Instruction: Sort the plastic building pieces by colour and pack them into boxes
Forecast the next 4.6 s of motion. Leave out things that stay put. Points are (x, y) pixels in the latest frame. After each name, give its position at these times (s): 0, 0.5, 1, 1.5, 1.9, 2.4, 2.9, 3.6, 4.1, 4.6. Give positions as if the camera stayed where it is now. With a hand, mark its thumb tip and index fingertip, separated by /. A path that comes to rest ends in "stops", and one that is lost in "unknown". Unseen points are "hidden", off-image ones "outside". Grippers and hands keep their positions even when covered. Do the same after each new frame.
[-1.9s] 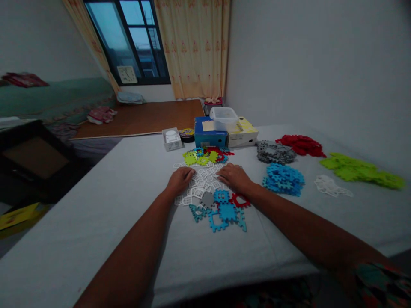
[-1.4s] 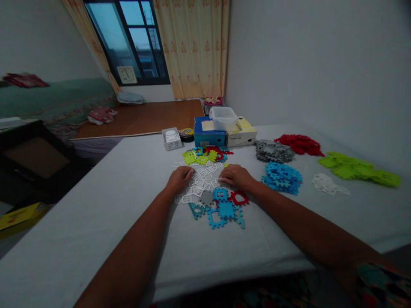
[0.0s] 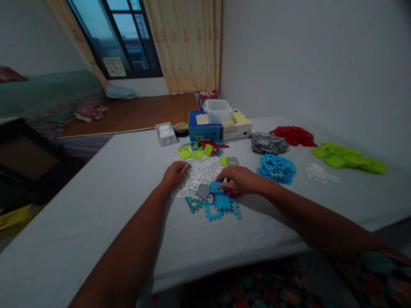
blue square frame piece: (213, 210) (213, 210) (213, 210) (213, 210) (213, 210) (213, 210) (213, 210) (212, 206) (215, 202) (215, 202)
small white frame piece: hidden hidden (215, 175) (290, 148) hidden hidden hidden hidden hidden hidden
left hand: (188, 165)/(190, 168) (189, 166)/(191, 168) (187, 164)/(189, 168) (188, 164)/(190, 167) (186, 154)/(187, 155) (198, 152)/(196, 153) (222, 143)/(221, 139) (184, 181)/(181, 172) (195, 166)/(195, 160) (191, 154)/(193, 155)
right hand: (222, 190)/(217, 185) (219, 178)/(216, 175) (218, 177)/(217, 176) (295, 149)/(292, 148) (312, 153)/(305, 150) (248, 172)/(242, 170) (247, 173)/(241, 171) (233, 214)/(221, 215) (217, 165)/(210, 158) (216, 150)/(214, 146)

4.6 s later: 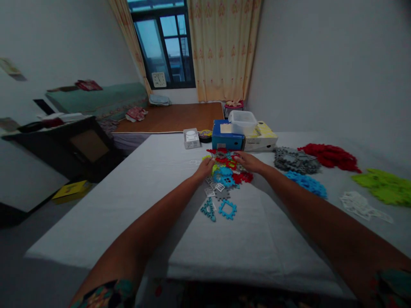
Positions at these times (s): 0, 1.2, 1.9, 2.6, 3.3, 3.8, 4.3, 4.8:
small white frame piece: hidden (220, 180) (363, 197) hidden hidden hidden hidden hidden
small white frame piece: hidden hidden hidden (224, 184) (272, 167) hidden hidden hidden
small white frame piece: hidden (223, 191) (223, 191) (223, 191) (223, 191) (223, 191) (225, 191) (263, 174)
left hand: (212, 159)/(213, 160) (202, 159)/(207, 160) (203, 159)/(206, 159) stops
right hand: (236, 159)/(234, 155) (222, 181)/(220, 179) (367, 198)/(367, 198) (225, 192)/(223, 182) (277, 174)/(276, 168) (304, 185)/(300, 177) (225, 193)/(223, 190) (264, 174)/(263, 173)

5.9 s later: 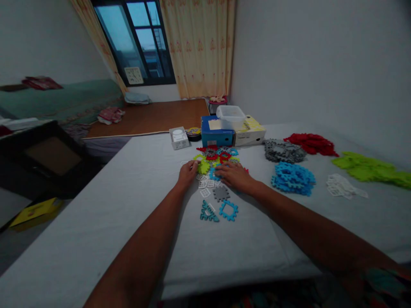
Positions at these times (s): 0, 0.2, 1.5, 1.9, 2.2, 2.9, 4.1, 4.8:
small white frame piece: hidden hidden (225, 167) (338, 168) hidden hidden hidden hidden
small white frame piece: hidden hidden hidden hidden hidden hidden (332, 162) (350, 176)
right hand: (221, 179)/(215, 175) (222, 174)/(217, 171) (230, 171)/(226, 170) (339, 167)/(340, 166) (360, 176)/(357, 173) (226, 172)/(221, 169) (333, 165)/(334, 167) (352, 174)/(353, 178)

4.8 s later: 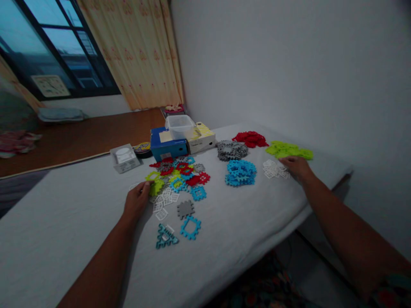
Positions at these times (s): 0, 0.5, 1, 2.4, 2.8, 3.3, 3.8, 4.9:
small white frame piece: hidden hidden hidden (182, 202) (182, 204) (260, 157) (280, 164) hidden
right hand: (278, 160)/(280, 162) (276, 157)/(277, 160) (177, 206)/(172, 202) (182, 210)/(177, 203) (183, 212)/(178, 205) (254, 159)/(256, 159) (281, 157)/(278, 161) (184, 197)/(183, 196)

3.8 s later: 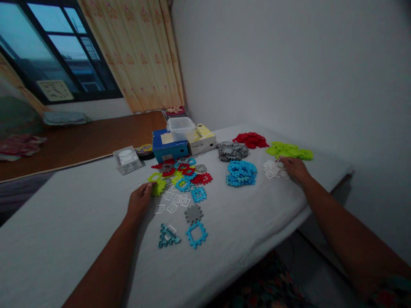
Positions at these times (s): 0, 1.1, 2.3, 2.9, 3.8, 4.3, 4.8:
small white frame piece: hidden (187, 195) (257, 153) hidden hidden hidden hidden
small white frame piece: hidden hidden (187, 198) (187, 198) (188, 197) (190, 194) (274, 164)
right hand: (281, 157)/(278, 161) (186, 197)/(184, 197) (256, 153)/(254, 153) (217, 179)/(212, 177) (189, 203)/(186, 197) (190, 200)/(188, 197) (273, 160)/(273, 160)

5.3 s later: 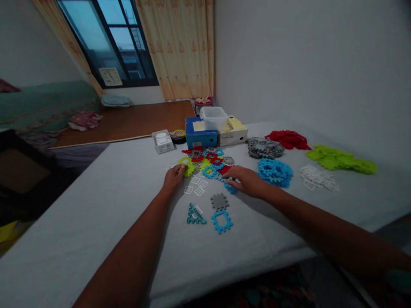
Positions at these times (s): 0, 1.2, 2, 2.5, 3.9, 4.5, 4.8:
small white frame piece: (199, 192) (198, 192) (201, 193) (259, 165) hidden hidden hidden
small white frame piece: hidden hidden hidden (196, 184) (197, 185) (206, 186) (215, 182)
right hand: (228, 181)/(223, 178) (203, 187)/(198, 186) (201, 199)/(199, 190) (255, 169)/(256, 168) (200, 191)/(197, 186) (205, 193)/(204, 186) (214, 185)/(214, 183)

